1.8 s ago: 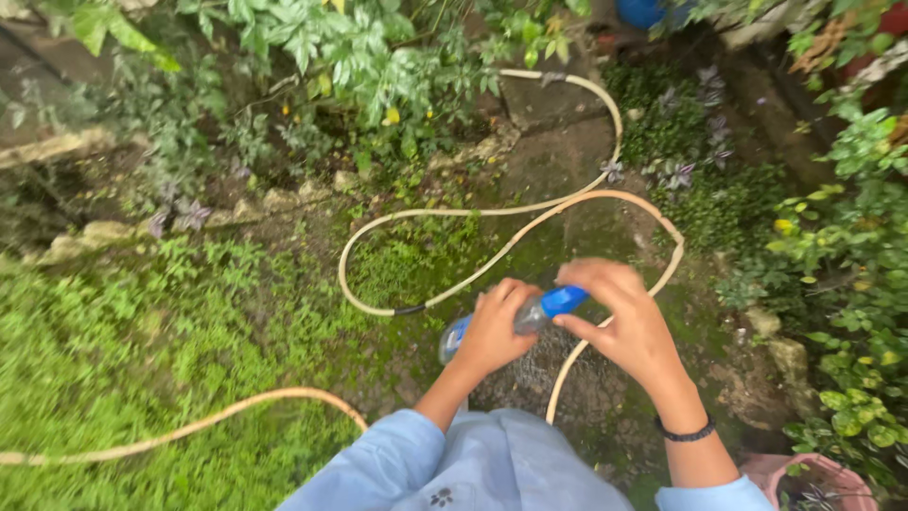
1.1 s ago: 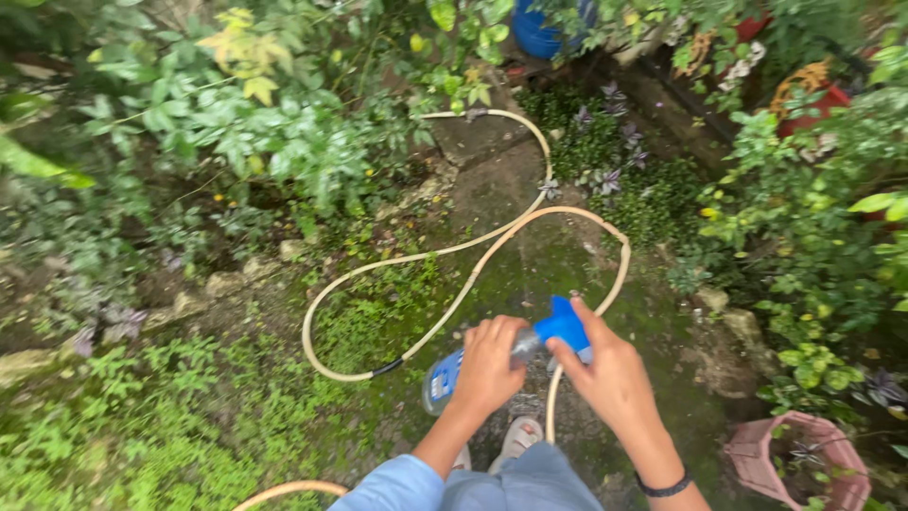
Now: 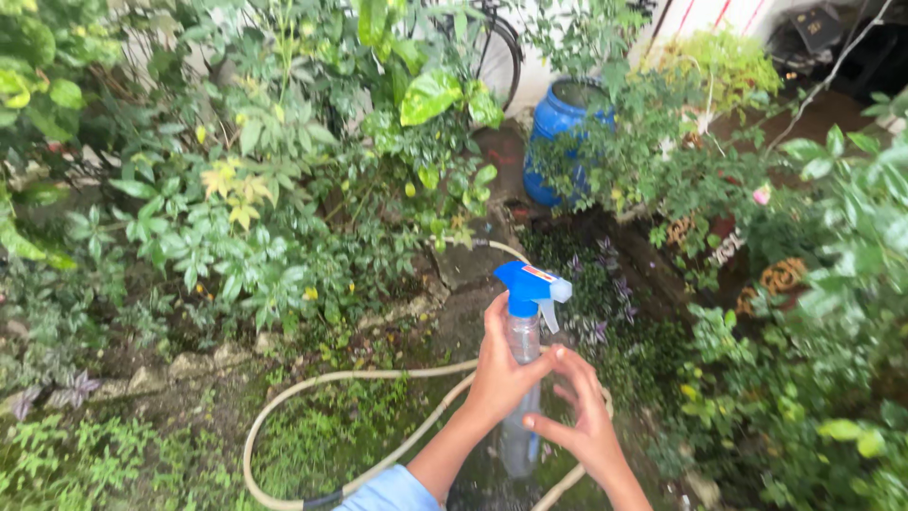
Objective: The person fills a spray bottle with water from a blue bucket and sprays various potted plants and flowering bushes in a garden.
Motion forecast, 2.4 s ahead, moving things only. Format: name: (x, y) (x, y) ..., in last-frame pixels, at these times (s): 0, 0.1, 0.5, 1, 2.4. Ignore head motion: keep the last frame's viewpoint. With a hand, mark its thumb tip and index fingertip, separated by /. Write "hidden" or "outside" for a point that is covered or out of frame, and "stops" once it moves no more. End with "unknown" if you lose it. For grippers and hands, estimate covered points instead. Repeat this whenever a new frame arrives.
clear plastic spray bottle: (521, 397) (523, 375) (525, 283) (511, 234) (542, 148)
blue trigger spray head with tube: (529, 285) (529, 261) (540, 190) (509, 167) (526, 127)
left hand: (557, 351)/(507, 291) (560, 323)/(511, 270) (552, 234)/(518, 179) (525, 176)/(520, 165) (539, 130)/(531, 124)
right hand: (528, 422)/(559, 354) (526, 399)/(556, 336) (519, 314)/(540, 267) (504, 258)/(523, 223) (582, 7)/(585, 0)

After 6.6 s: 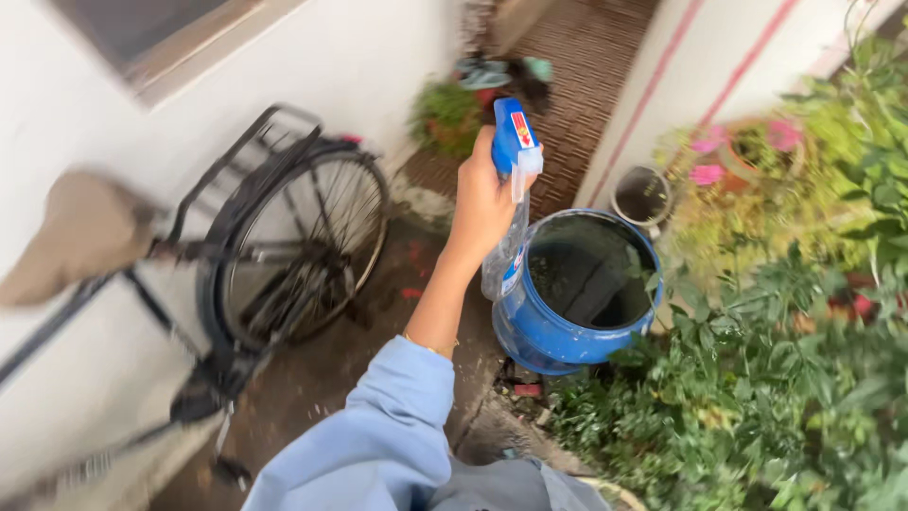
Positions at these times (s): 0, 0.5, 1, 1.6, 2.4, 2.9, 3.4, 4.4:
clear plastic spray bottle: (506, 248) (577, 203) (615, 154) (582, 132) (586, 179) (537, 172) (583, 252) (570, 289)
blue trigger spray head with tube: (515, 139) (651, 93) (709, 61) (684, 72) (690, 137) (594, 106) (618, 66) (617, 113)
left hand: (539, 163)/(516, 144) (658, 124)/(649, 95) (710, 87)/(709, 70) (676, 93)/(687, 81) (676, 158)/(690, 149) (600, 123)/(603, 127) (623, 83)/(629, 87) (621, 123)/(622, 116)

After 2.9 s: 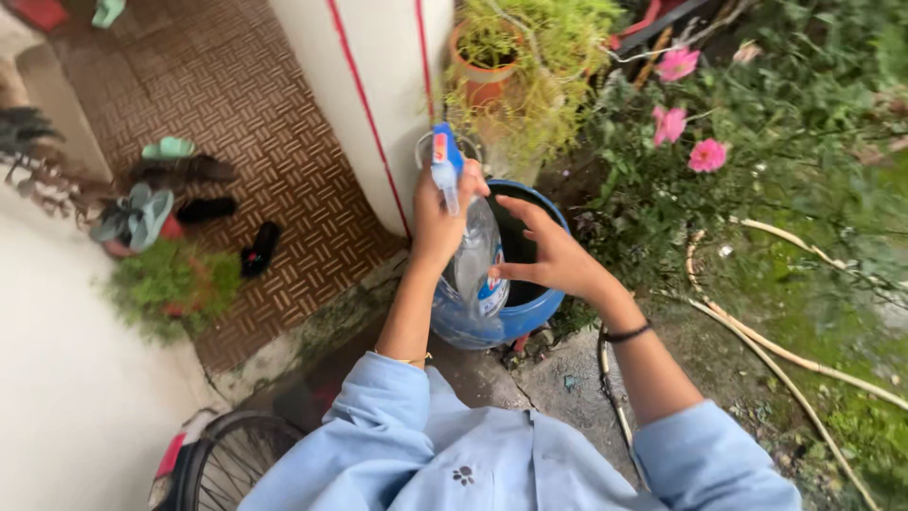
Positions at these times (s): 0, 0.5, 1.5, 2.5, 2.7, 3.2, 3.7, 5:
clear plastic spray bottle: (480, 263) (524, 250) (501, 268) (498, 268) (502, 276) (493, 282) (488, 277) (502, 272)
blue trigger spray head with tube: (445, 160) (378, 101) (402, 131) (392, 193) (390, 193) (382, 195) (394, 198) (386, 191)
left hand: (477, 169)/(474, 167) (408, 111)/(410, 108) (420, 136)/(408, 129) (416, 197)/(406, 189) (413, 197)/(402, 192) (406, 197)/(394, 190) (419, 203)/(405, 191) (412, 195)/(398, 187)
right hand: (493, 275)/(499, 198) (506, 263)/(532, 224) (530, 257)/(533, 266) (524, 262)/(526, 271) (522, 261)/(535, 272) (518, 260)/(529, 268) (509, 253)/(527, 257) (496, 262)/(525, 249)

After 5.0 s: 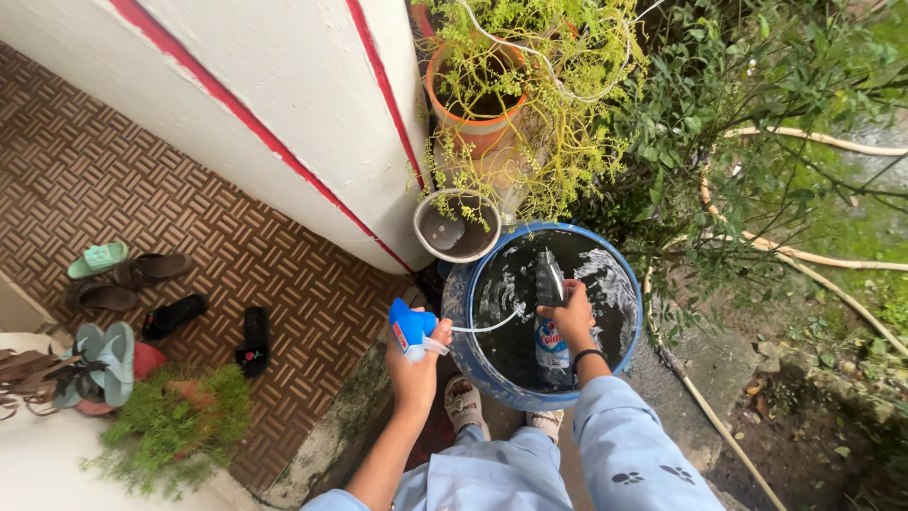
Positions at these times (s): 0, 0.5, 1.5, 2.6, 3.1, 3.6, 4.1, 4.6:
clear plastic spray bottle: (550, 321) (545, 303) (531, 319) (536, 317) (541, 320) stops
blue trigger spray head with tube: (411, 328) (412, 329) (386, 320) (399, 320) (408, 324) stops
left hand: (447, 324)/(422, 313) (445, 326)/(421, 315) (420, 316)/(397, 305) (435, 317)/(411, 305) (443, 322)/(419, 309) stops
right hand: (540, 312)/(567, 286) (537, 316)/(559, 285) (532, 340)/(545, 305) (546, 337)/(550, 320) (548, 337)/(547, 309) (546, 350)/(547, 311) (538, 350)/(552, 309) (532, 343)/(553, 313)

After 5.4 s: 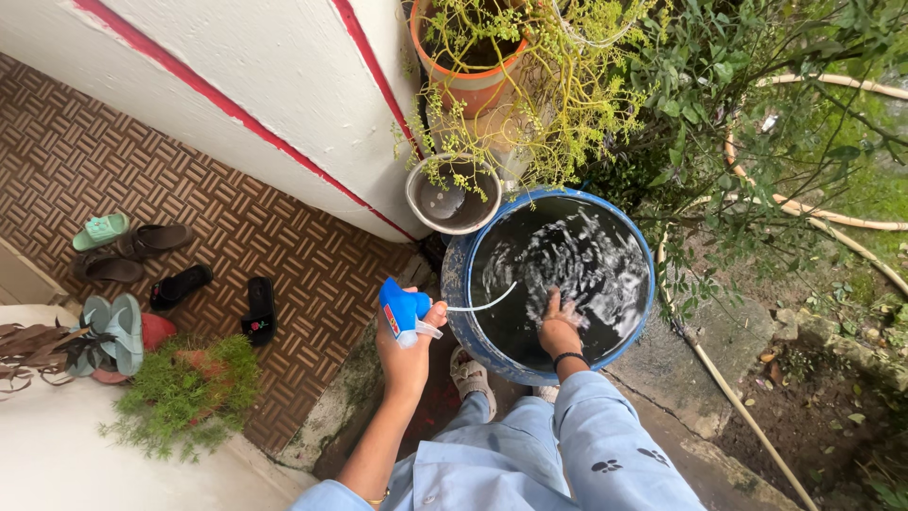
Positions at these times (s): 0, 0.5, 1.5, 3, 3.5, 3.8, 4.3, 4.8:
clear plastic spray bottle: (542, 301) (550, 298) (565, 317) (577, 333) (584, 355) (579, 359) (583, 339) (568, 358)
blue trigger spray head with tube: (403, 309) (401, 306) (374, 293) (342, 257) (351, 250) (316, 229) (268, 211) (574, 293)
left hand: (441, 306)/(416, 291) (439, 303)/(413, 288) (434, 308)/(406, 265) (387, 262)/(375, 240) (395, 254)/(382, 231) (367, 231)/(364, 212) (336, 233)/(329, 193) (572, 330)/(574, 255)
right hand: (535, 314)/(556, 285) (541, 313)/(566, 286) (556, 326)/(583, 293) (608, 288)/(580, 298) (587, 314)/(583, 309) (564, 339)/(598, 282) (562, 354)/(583, 292) (542, 354)/(576, 293)

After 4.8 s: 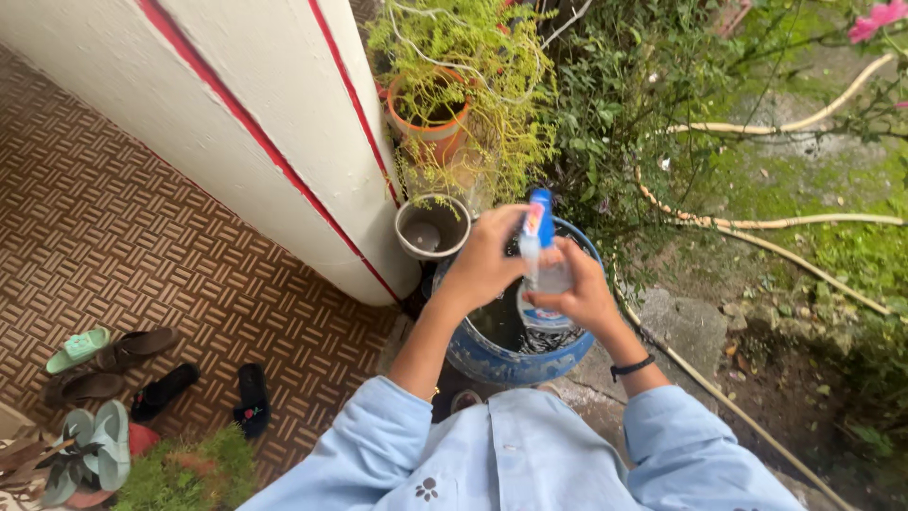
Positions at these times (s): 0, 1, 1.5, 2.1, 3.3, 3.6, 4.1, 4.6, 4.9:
clear plastic spray bottle: (546, 295) (609, 262) (666, 281) (714, 282) (634, 239) (614, 236) (639, 230) (710, 280) (741, 282)
blue trigger spray head with tube: (536, 227) (676, 169) (722, 176) (790, 193) (694, 146) (660, 143) (719, 136) (830, 198) (883, 257)
left hand: (541, 252)/(530, 203) (603, 307)/(587, 263) (661, 327)/(635, 284) (707, 318)/(686, 278) (628, 270)/(607, 219) (617, 269)/(597, 223) (630, 267)/(632, 224) (718, 315)/(694, 237) (738, 312)/(702, 248)
right hand: (527, 298)/(541, 246) (640, 199)/(666, 162) (684, 213)/(675, 190) (761, 228)/(780, 225) (651, 185)/(633, 129) (620, 174)/(611, 132) (660, 163)/(680, 134) (772, 219)/(764, 173) (806, 245)/(838, 219)

